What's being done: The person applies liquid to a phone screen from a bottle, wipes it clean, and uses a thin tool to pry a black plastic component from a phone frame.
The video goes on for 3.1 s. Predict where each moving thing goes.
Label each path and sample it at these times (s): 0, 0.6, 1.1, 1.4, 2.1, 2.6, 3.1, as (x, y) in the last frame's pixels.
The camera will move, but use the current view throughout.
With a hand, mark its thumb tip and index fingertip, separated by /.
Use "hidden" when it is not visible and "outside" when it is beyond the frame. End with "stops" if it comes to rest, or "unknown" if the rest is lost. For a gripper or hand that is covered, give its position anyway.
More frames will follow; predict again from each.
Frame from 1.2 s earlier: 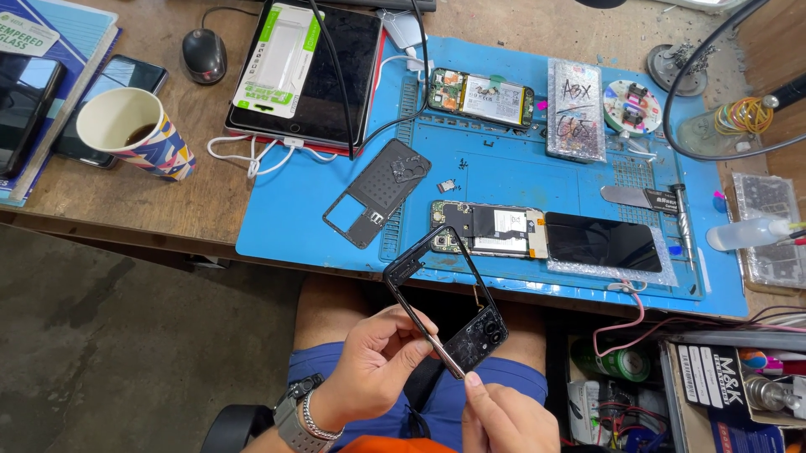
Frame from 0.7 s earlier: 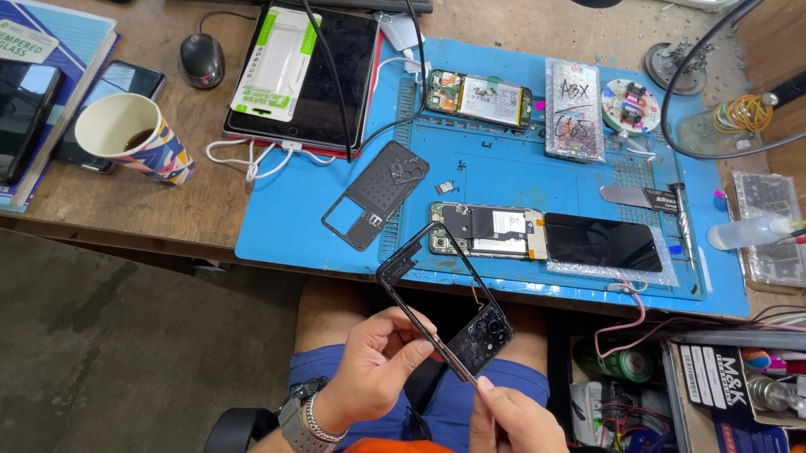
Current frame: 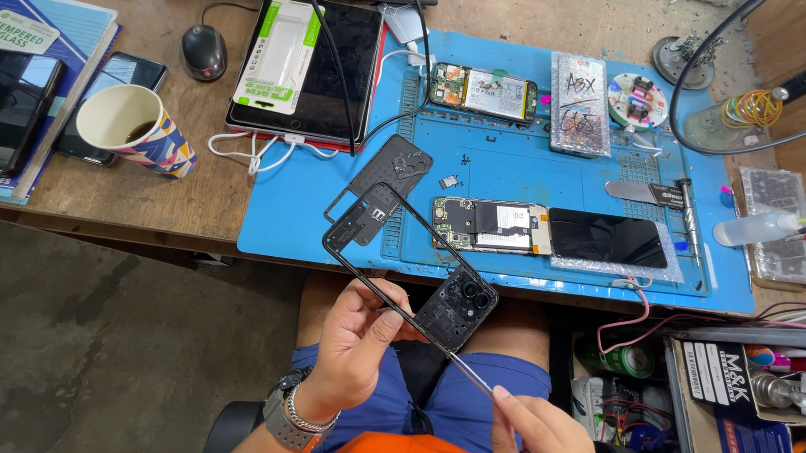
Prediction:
black phone frame: (411, 268) (411, 267) (424, 271) (414, 265) (432, 278) (431, 318) (443, 329)
thin metal pry tool: (476, 380) (466, 374) (479, 372) (463, 370) (457, 361) (460, 380) hidden
left hand: (395, 313)/(400, 300) (396, 316)/(401, 303) (403, 311)/(408, 298) (397, 307)/(401, 294) (413, 317)/(416, 311) (434, 357)/(430, 363) (441, 383)/(450, 378)
right hand: (498, 401)/(495, 385) (502, 400)/(488, 382) (500, 402)/(492, 374) (489, 394)/(480, 378) (482, 391)/(482, 375) (471, 396)/(475, 381) (475, 396)/(478, 386)

